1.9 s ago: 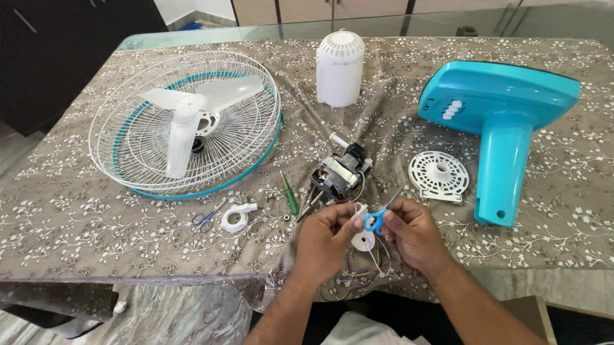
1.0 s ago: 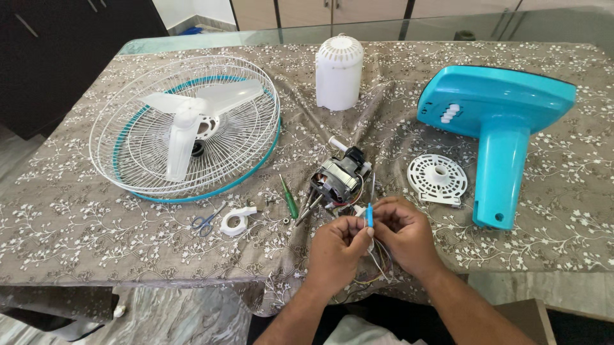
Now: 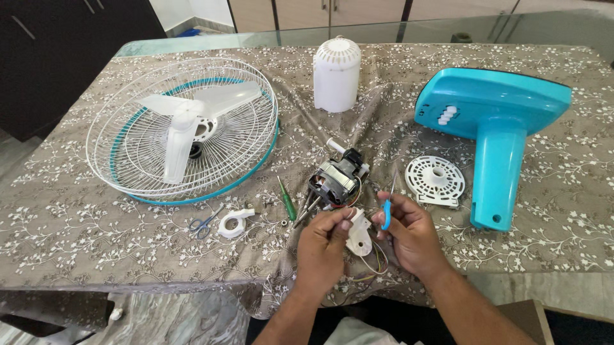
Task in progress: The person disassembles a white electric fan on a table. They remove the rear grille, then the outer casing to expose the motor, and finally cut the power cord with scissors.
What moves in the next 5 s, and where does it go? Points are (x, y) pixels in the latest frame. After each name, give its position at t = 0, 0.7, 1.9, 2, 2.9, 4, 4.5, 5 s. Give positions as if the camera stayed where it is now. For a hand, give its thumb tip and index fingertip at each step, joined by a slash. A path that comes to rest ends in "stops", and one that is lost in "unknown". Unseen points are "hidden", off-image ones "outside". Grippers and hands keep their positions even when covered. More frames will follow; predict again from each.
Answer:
blue-handled scissors: (388, 210) (393, 211) (386, 217) (387, 218) (378, 239) (376, 239) (377, 240) (382, 244)
thin motor wires: (349, 217) (331, 226) (350, 213) (350, 213) (362, 219) (360, 219) (359, 219) (361, 223)
left hand: (348, 221)/(353, 213) (302, 198)/(308, 197) (355, 211)/(354, 206) (356, 212)/(354, 207) (362, 220)/(362, 214) (362, 220)/(362, 215) (360, 218)/(361, 215) (363, 226)/(363, 222)
right hand: (384, 217)/(380, 196) (388, 215)/(385, 200) (375, 225)/(384, 204) (377, 226)/(384, 205) (376, 250)/(375, 222) (379, 251)/(376, 223) (376, 250)/(375, 228) (383, 255)/(382, 230)

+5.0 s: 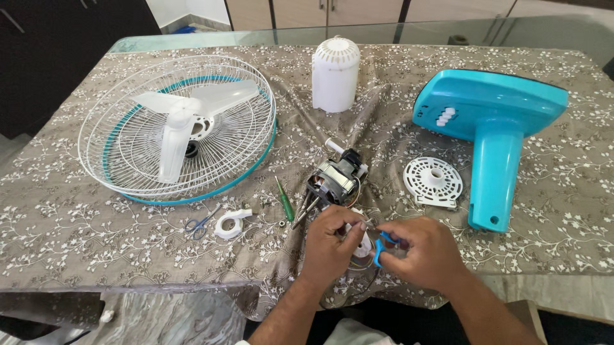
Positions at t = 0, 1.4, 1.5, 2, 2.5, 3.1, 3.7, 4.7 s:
right hand: (381, 255)/(380, 229) (378, 256)/(377, 231) (379, 256)/(378, 232) (378, 257)/(378, 233) (376, 257)/(377, 235) (378, 255)/(375, 233) (374, 257)/(372, 236) (368, 261)/(375, 243)

